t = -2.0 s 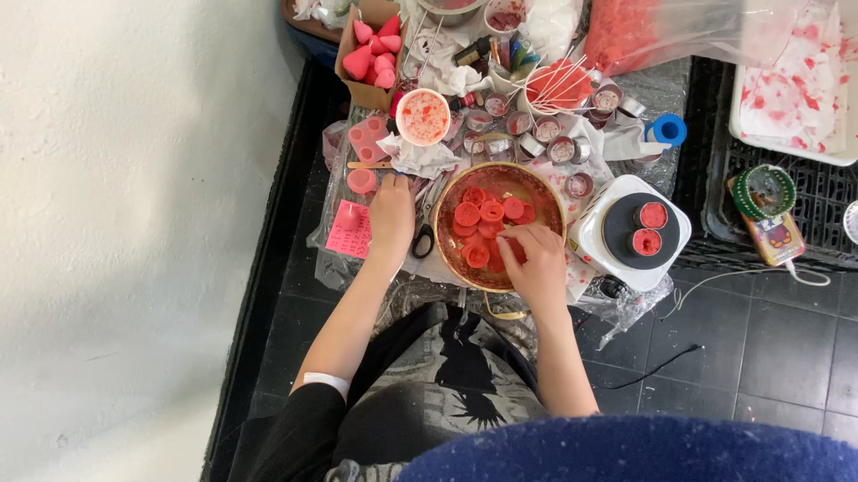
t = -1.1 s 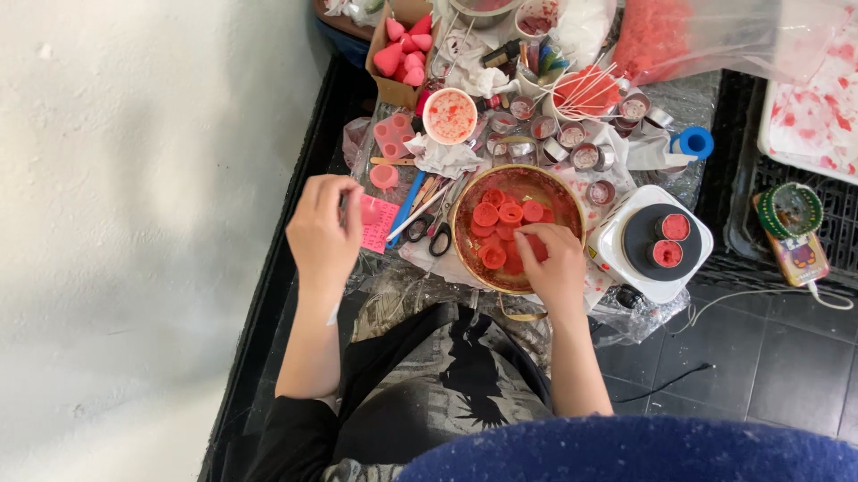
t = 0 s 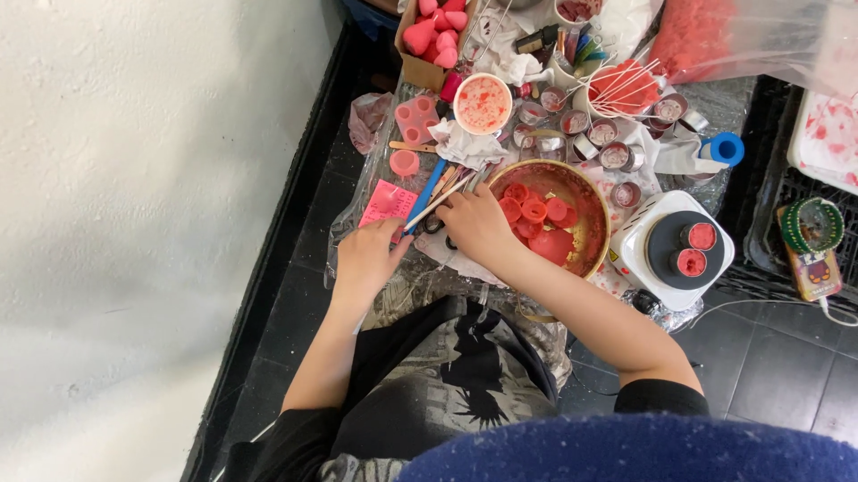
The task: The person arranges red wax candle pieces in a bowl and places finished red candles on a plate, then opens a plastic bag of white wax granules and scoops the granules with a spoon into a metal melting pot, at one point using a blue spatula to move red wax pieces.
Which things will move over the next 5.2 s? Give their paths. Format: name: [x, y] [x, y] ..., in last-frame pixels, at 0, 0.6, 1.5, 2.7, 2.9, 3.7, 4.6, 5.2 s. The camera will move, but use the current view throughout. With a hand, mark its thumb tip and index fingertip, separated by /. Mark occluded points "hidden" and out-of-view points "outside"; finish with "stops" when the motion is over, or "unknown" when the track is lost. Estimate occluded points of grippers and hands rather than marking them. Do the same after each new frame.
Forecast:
pink-handled needle tool: hidden hidden hidden hidden hidden [486, 217] [484, 240] [501, 248]
crumpled white tissue: [471, 147] [471, 147] [471, 147] [471, 127] stops
stack of white paper cups: [483, 104] [483, 104] [483, 104] [489, 74] stops
left hand: [408, 239]/[400, 226] [409, 228]/[405, 222] [430, 235]/[420, 232] [444, 231]/[458, 210] [444, 231]/[456, 214] [466, 238]/[467, 230] [468, 250]/[464, 246] [489, 259]/[484, 258]
right hand: [453, 221]/[448, 220] [456, 224]/[453, 228] [451, 222]/[451, 218] [486, 166]/[477, 164] [483, 172]/[481, 164] [532, 193]/[524, 180] [549, 242]/[546, 235] [551, 234]/[549, 229]

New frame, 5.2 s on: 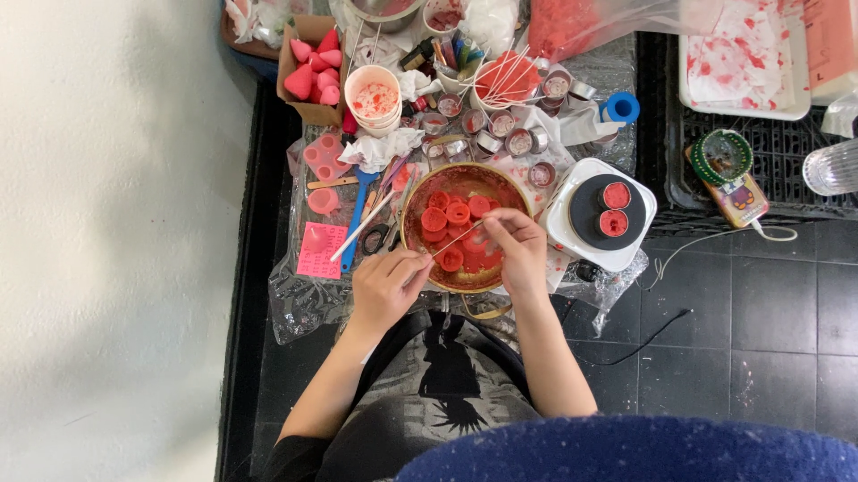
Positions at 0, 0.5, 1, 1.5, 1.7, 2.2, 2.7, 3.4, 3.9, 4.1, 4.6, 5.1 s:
pink-handled needle tool: [444, 248] [417, 257] [453, 246] [664, 246] [662, 247] [656, 242] [660, 244] [648, 240] stops
left hand: [432, 263]/[424, 263] [415, 259]/[410, 256] [443, 260]/[439, 234] [426, 254]/[426, 228] [425, 253]/[428, 234] stops
right hand: [491, 221]/[488, 217] [466, 236]/[467, 224] [467, 252]/[461, 232] [675, 247]/[672, 238] [671, 247]/[668, 239] [663, 244]/[661, 235] [669, 245]/[665, 238] [651, 237]/[649, 232] [645, 234]/[647, 231] [645, 232]/[647, 231] stops

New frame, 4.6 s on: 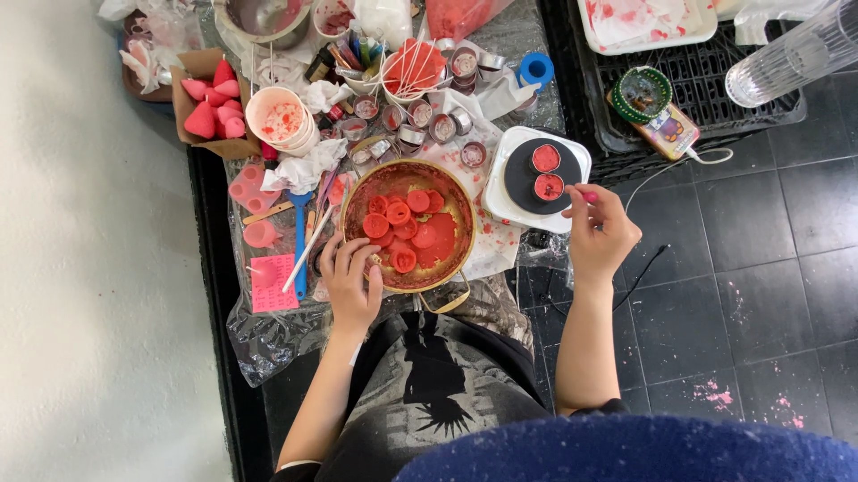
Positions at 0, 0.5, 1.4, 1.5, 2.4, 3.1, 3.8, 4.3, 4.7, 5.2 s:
gold metal pot with red wax pieces: [409, 225] [409, 225] [409, 225] [409, 225] [411, 227] [411, 227] [412, 226] [421, 228] [354, 241] [304, 196]
pink-handled needle tool: [578, 194] [582, 194] [592, 197] [598, 198] [530, 223] [509, 236] [516, 232] [508, 234] [471, 201] [411, 161]
left hand: [377, 266]/[375, 249] [375, 266]/[375, 250] [377, 268]/[376, 252] [384, 272]/[376, 253] [407, 294]/[371, 276] [406, 293]/[375, 270] [376, 273]/[333, 242] [383, 272]/[351, 232] [323, 295]/[283, 254] [265, 263]/[216, 213]
right hand: [578, 188]/[583, 188] [581, 185]/[584, 185] [595, 189]/[595, 186] [601, 192]/[601, 189] [535, 219]/[534, 220] [521, 230]/[514, 228] [523, 222]/[517, 218] [520, 231]/[516, 224] [494, 199]/[482, 188] [426, 167]/[416, 161]

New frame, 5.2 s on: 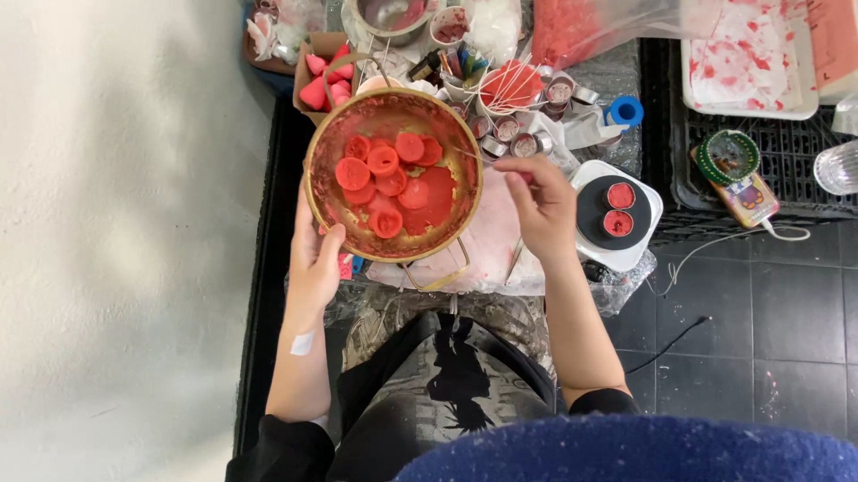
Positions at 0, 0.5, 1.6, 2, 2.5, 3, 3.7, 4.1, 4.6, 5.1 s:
gold metal pot with red wax pieces: [393, 174] [437, 204] [459, 224] [465, 225] stops
pink-handled needle tool: [497, 166] [551, 217] [467, 271] [408, 252] [419, 258] [435, 268] [442, 270] stops
metal tweezers: [513, 261] [513, 261] [513, 261] [513, 261] [529, 258] [647, 260] [651, 235] [643, 233] [640, 234] [645, 228]
left hand: [343, 226]/[316, 170] [391, 245]/[372, 197] [458, 269]/[465, 259] [428, 250]/[423, 245] [434, 258]/[429, 254] [453, 275]/[447, 273] stops
right hand: [509, 175]/[502, 167] [563, 211]/[553, 211] [482, 283]/[476, 269] [533, 275]/[531, 254] [530, 284]/[522, 270] [633, 264]/[639, 255] [632, 234]/[636, 229] [629, 235]/[632, 230] [628, 234]/[630, 231] [624, 229]/[630, 224]

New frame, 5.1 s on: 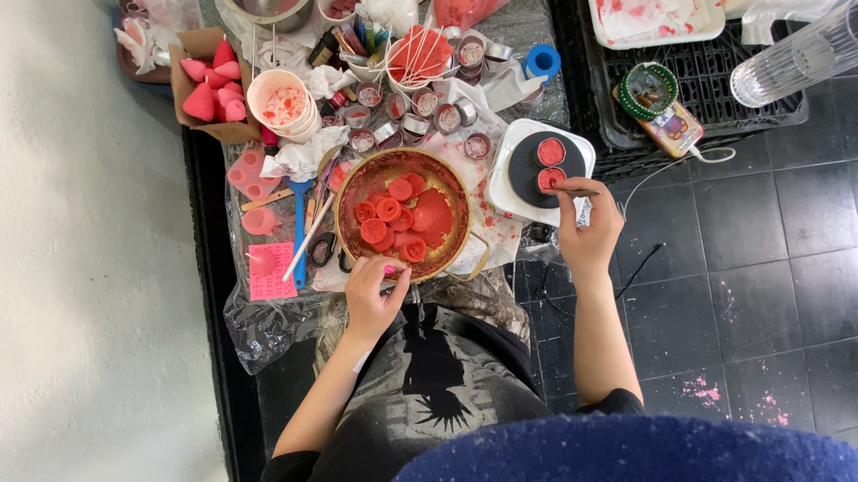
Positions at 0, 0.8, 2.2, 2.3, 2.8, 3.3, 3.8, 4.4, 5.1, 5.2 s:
pink-handled needle tool: [390, 270] [391, 270] [390, 272] [391, 272] [380, 281] [383, 283] stops
metal tweezers: [574, 190] [571, 194] [562, 206] [532, 212] [447, 213] [437, 212] [436, 204] [431, 203] [434, 211] [434, 210]
tealight tin with red wax: [551, 181] [552, 181] [526, 186] [491, 194] [411, 220] [410, 214] [410, 200] [406, 195] [412, 198] [413, 198]
right hand: [561, 190]/[565, 184] [565, 193]/[567, 191] [549, 205]/[557, 202] [522, 211]/[531, 209] [453, 212]/[454, 206] [450, 212]/[450, 208] [452, 205]/[449, 203] [445, 205]/[437, 203] stops

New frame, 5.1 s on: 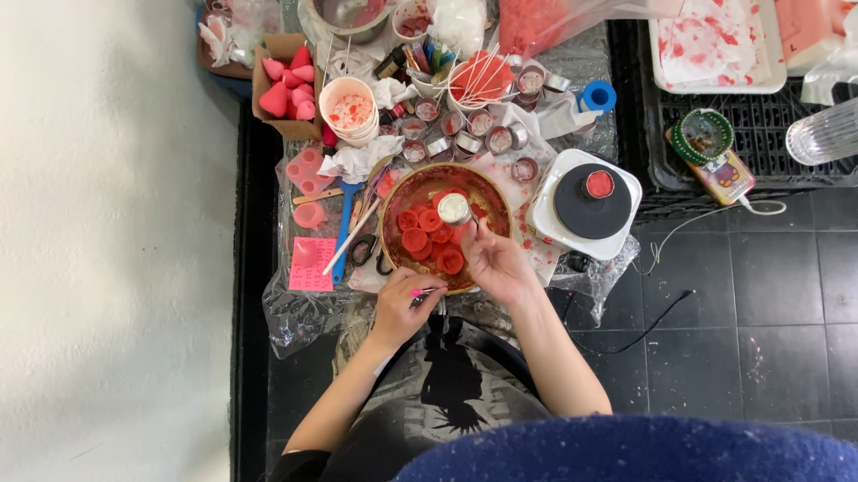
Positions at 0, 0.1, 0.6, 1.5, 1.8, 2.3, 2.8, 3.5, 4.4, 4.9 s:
metal tweezers: [475, 224] [475, 222] [478, 219] [481, 219] [468, 230] [468, 232] [489, 221] [496, 221] stops
tealight tin with red wax: [453, 209] [454, 209] [458, 204] [465, 203] [444, 214] [450, 214] [467, 208] [479, 203] stops
right hand: [485, 223]/[477, 217] [486, 225]/[475, 217] [489, 222]/[479, 216] [493, 219]/[489, 214] [486, 234]/[493, 233] [491, 239]/[488, 241] [497, 217]/[495, 213] [505, 218]/[502, 215] stops

